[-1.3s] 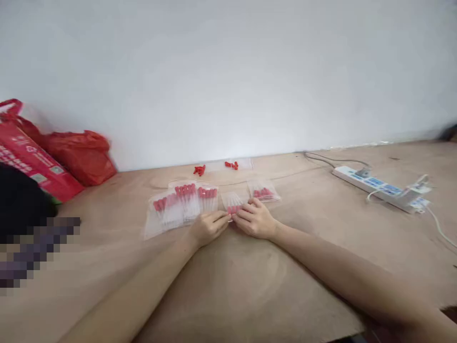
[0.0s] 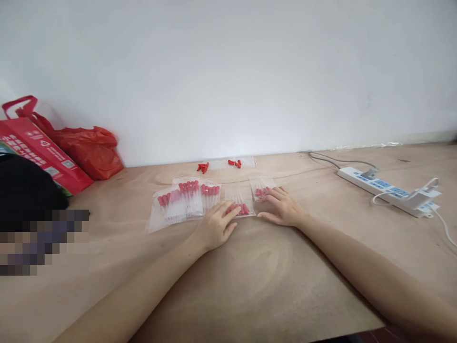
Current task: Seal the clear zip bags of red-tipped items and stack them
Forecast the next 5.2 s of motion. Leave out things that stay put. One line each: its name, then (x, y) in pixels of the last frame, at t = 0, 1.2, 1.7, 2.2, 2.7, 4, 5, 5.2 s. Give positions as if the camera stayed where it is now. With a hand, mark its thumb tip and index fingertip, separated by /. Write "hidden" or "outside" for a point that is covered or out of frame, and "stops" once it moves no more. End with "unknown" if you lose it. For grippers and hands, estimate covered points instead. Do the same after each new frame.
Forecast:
clear zip bag of red-tipped items: (239, 202) (233, 188) stops
clear zip bag of red-tipped items: (262, 189) (261, 197) (260, 195) (261, 194) (267, 197) (262, 196) stops
left hand: (234, 222)/(241, 209) (257, 211)/(258, 212) (256, 209)/(258, 211) (257, 209)/(258, 211) (254, 208)/(255, 211) (257, 211)/(259, 208) (254, 207)/(256, 206) (265, 209)/(266, 207)
right hand: (260, 215)/(261, 203) (275, 206)/(272, 202) (274, 202)/(273, 200) (274, 200)/(270, 199) (278, 214)/(274, 204) (265, 209)/(265, 210) (280, 205)/(281, 209) (276, 206)/(278, 211)

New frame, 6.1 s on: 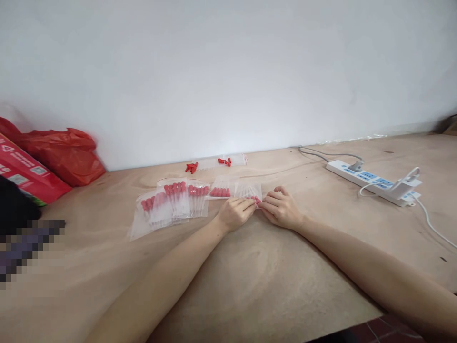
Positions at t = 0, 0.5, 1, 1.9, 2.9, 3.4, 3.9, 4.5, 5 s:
clear zip bag of red-tipped items: (221, 189) (221, 189) (221, 189) (221, 189) (221, 189) (221, 189) (238, 186) (241, 186) (244, 185)
clear zip bag of red-tipped items: (248, 192) (248, 192) (249, 192) (254, 195) (257, 184) (256, 183) (264, 181) (269, 182) (269, 182)
clear zip bag of red-tipped items: (176, 198) (176, 198) (176, 198) (176, 198) (174, 199) (173, 200) (200, 195) (241, 187) (223, 202)
left hand: (255, 209)/(257, 208) (254, 207)/(255, 206) (253, 207)/(254, 205) (242, 205)/(240, 208) (202, 183)/(195, 176) (176, 187)/(167, 184) unknown
right hand: (261, 206)/(261, 208) (262, 205)/(261, 207) (261, 205)/(259, 206) (269, 204)/(271, 207) (271, 192)/(270, 186) (250, 200)/(244, 194) (251, 192)/(246, 188) (247, 201)/(247, 185) (243, 214)/(243, 216)

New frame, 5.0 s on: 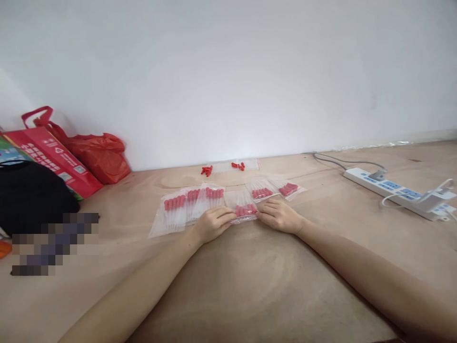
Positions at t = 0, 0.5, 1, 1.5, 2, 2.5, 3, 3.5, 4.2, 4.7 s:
left hand: (232, 220)/(237, 218) (230, 219)/(233, 221) (229, 217)/(231, 218) (247, 218)/(249, 216) (248, 215)/(249, 217) (248, 215)/(248, 217) (247, 215)/(246, 217) (235, 216)/(234, 217) (232, 218)/(234, 221) (219, 205)/(219, 194)
right hand: (260, 216)/(259, 218) (261, 213)/(262, 217) (258, 219)/(258, 216) (254, 215)/(256, 215) (252, 215)/(253, 216) (251, 215)/(255, 216) (251, 215)/(256, 216) (258, 212)/(261, 215) (253, 216)/(257, 217) (268, 201)/(264, 202)

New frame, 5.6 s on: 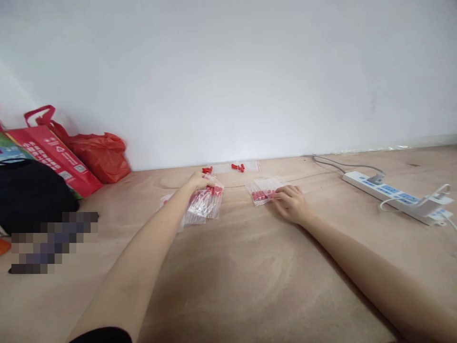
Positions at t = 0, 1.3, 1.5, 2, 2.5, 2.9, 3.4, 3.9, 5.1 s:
right hand: (275, 201)/(273, 199) (252, 212)/(249, 214) (253, 213)/(249, 214) (248, 214)/(248, 215) (247, 215)/(247, 215) (249, 215)/(245, 217) (250, 213)/(245, 214) stops

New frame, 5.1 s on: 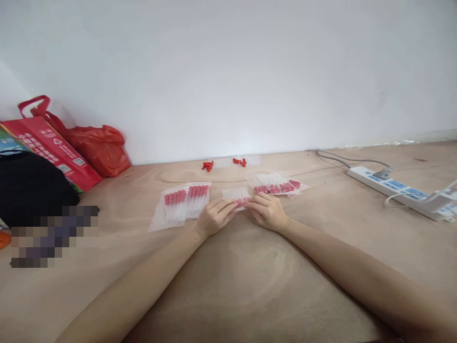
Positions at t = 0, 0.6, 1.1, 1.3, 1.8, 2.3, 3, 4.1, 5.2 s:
clear zip bag of red-tipped items: (236, 195) (237, 196) (236, 195) (236, 195) (235, 195) (235, 197) (237, 198) (232, 199) (242, 186)
left hand: (235, 211)/(238, 207) (231, 210)/(235, 209) (231, 210)/(235, 207) (231, 209)/(234, 207) (231, 211)/(237, 210) (234, 212)/(240, 211) (227, 211)/(232, 211) (232, 212)/(234, 211) (196, 184)/(194, 186)
right hand: (251, 207)/(245, 207) (243, 209)/(239, 209) (242, 208)/(241, 210) (243, 207)/(241, 209) (241, 210)/(240, 209) (242, 210)/(241, 210) (253, 205)/(253, 208) (247, 209)/(257, 208) (263, 207)/(260, 199)

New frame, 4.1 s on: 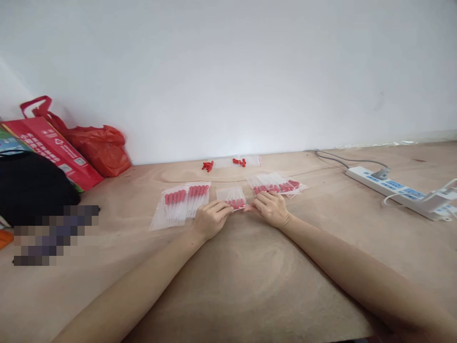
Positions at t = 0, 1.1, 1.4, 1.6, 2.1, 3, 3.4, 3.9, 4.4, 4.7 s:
clear zip bag of red-tipped items: (231, 198) (242, 186) stops
clear zip bag of red-tipped items: (198, 199) (198, 199) (198, 189) (212, 173) (244, 178) (247, 197) stops
left hand: (231, 211)/(234, 211) (196, 184)/(194, 185) (194, 170)/(193, 172) (203, 159)/(200, 158) (244, 182)/(235, 166) (236, 213)/(239, 212) (234, 213)/(237, 212) (234, 213)/(236, 214) (242, 209)/(245, 209) (246, 210)/(248, 211)
right hand: (247, 209)/(257, 208) (263, 206)/(259, 199) (267, 202)/(263, 195) (261, 196)/(258, 188) (247, 183)/(245, 182) (263, 208)/(263, 211) (266, 207)/(262, 208) (266, 207)/(266, 211) (264, 207)/(264, 210) (262, 208)/(261, 211)

